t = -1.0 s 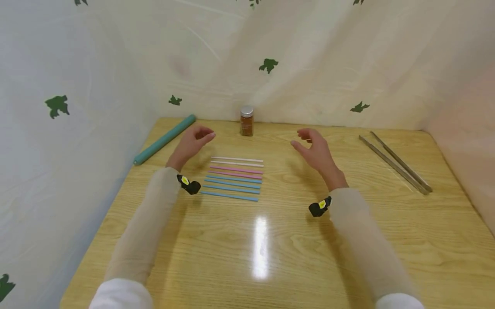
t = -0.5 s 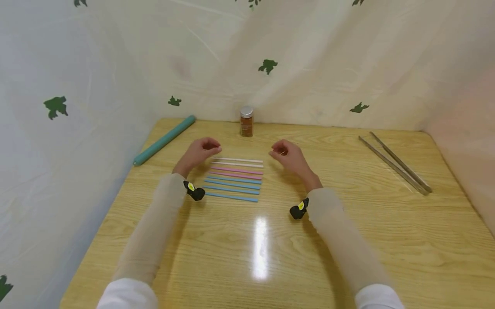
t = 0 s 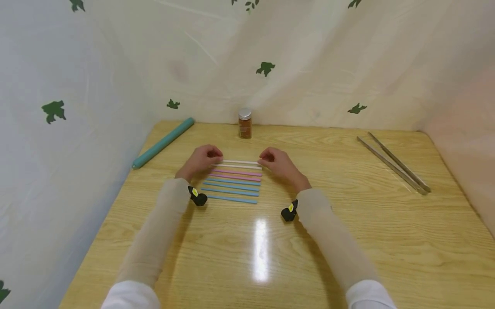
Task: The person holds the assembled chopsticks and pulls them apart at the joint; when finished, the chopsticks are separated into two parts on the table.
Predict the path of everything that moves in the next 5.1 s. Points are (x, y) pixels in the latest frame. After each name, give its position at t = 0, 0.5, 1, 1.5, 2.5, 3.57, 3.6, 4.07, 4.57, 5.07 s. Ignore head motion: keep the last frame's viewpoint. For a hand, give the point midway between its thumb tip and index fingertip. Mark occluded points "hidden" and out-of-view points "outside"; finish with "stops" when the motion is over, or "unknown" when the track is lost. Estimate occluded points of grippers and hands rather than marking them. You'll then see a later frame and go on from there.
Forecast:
white chopstick tip half: (224, 160) (224, 161) (226, 158) (230, 158) (233, 159) (234, 158) (234, 158) (237, 159) (199, 152) (224, 151)
white chopstick handle half: (250, 162) (250, 162) (252, 158) (255, 158) (257, 159) (260, 159) (260, 159) (261, 160) (303, 148) (305, 154)
left hand: (223, 157) (224, 160) (225, 157) (234, 160) (243, 161) (244, 160) (244, 160) (248, 162) (210, 154) (233, 151)
right hand: (260, 160) (259, 164) (260, 160) (261, 158) (251, 162) (255, 161) (255, 161) (254, 162) (298, 151) (300, 154)

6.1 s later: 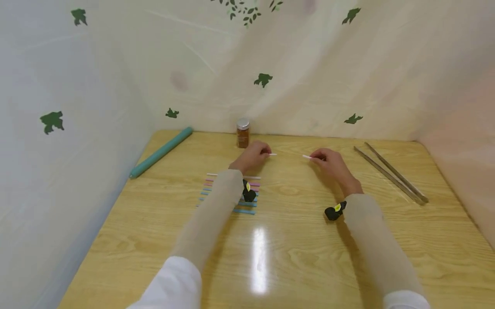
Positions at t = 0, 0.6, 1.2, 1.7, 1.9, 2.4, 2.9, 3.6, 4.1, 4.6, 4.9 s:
white chopstick tip half: (266, 154) (276, 155) stops
left hand: (270, 155) (281, 156) (285, 156) (285, 154) (286, 152) (273, 157) (236, 161) (217, 174) (220, 174) (232, 173) (237, 174)
right hand: (312, 158) (307, 157) (308, 156) (308, 156) (308, 154) (293, 155) (274, 163) (256, 174) (257, 177) (258, 172) (253, 172)

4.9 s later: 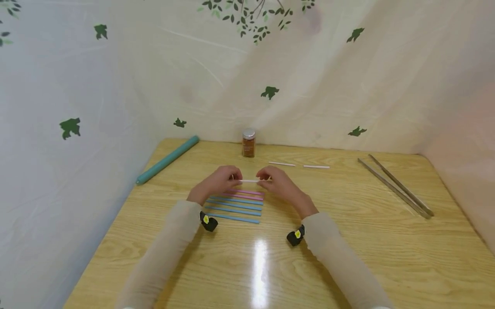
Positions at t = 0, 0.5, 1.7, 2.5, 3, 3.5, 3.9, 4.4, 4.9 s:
white chopstick tip half: (236, 180) (237, 181) (237, 179) (238, 180) (241, 180) (205, 168) (228, 173) (254, 170) (275, 171)
white chopstick handle half: (261, 181) (262, 182) (262, 179) (264, 180) (265, 180) (304, 177) (310, 178) (321, 176) (321, 175)
left hand: (242, 182) (247, 183) (245, 180) (248, 181) (252, 182) (215, 170) (237, 173) (259, 170) (280, 172)
right hand: (258, 180) (252, 184) (257, 181) (257, 182) (258, 183) (298, 178) (305, 179) (318, 176) (318, 175)

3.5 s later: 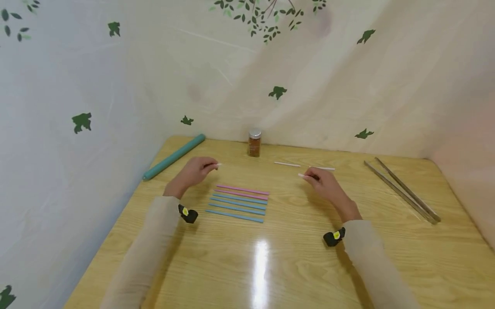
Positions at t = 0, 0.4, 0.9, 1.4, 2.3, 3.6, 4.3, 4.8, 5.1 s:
white chopstick tip half: (212, 166) (234, 172) (260, 169) (281, 171) (287, 172) stops
white chopstick handle half: (310, 178) (316, 179) (328, 177) stops
left hand: (222, 168) (243, 171) (265, 170) (285, 172) (293, 173) (282, 167) (228, 177) (226, 187) (227, 187)
right hand: (304, 178) (311, 179) (324, 177) (324, 176) (321, 176) (294, 170) (271, 183) (267, 194) (268, 194)

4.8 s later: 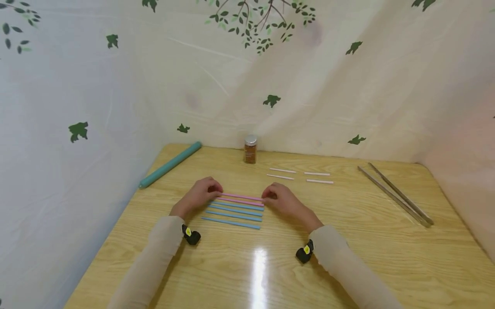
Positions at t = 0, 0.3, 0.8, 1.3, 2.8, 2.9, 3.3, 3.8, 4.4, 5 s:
pink chopstick tip half: (224, 195) (225, 195) (230, 190) (234, 191) hidden hidden (224, 180) (253, 183) (274, 185) (280, 185)
pink chopstick handle half: (251, 198) (251, 198) (255, 193) (260, 193) (284, 187) (296, 184) (300, 188) (320, 190) stops
left hand: (223, 193) (223, 193) (231, 190) (242, 193) unknown
right hand: (263, 199) (263, 200) (264, 194) (257, 190) (276, 187) (287, 185) (293, 187) (314, 188) stops

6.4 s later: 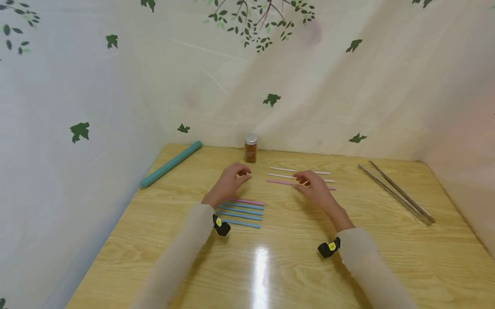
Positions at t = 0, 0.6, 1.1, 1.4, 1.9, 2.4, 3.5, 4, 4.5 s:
pink chopstick tip half: (233, 200) (233, 200) (224, 199) (225, 198) (226, 193) (233, 195) (215, 189) (230, 188) (248, 188)
pink chopstick handle half: (252, 203) (252, 203) (250, 203) (250, 202) (253, 197) (259, 196) (274, 191) (276, 192) (296, 192)
left hand: (252, 175) (225, 187) (226, 195) (227, 197) (229, 192) (238, 197) (226, 188) (241, 188) (258, 189)
right hand: (294, 181) (267, 191) (258, 201) (258, 202) (259, 198) (257, 195) (269, 192) (274, 192) (292, 191)

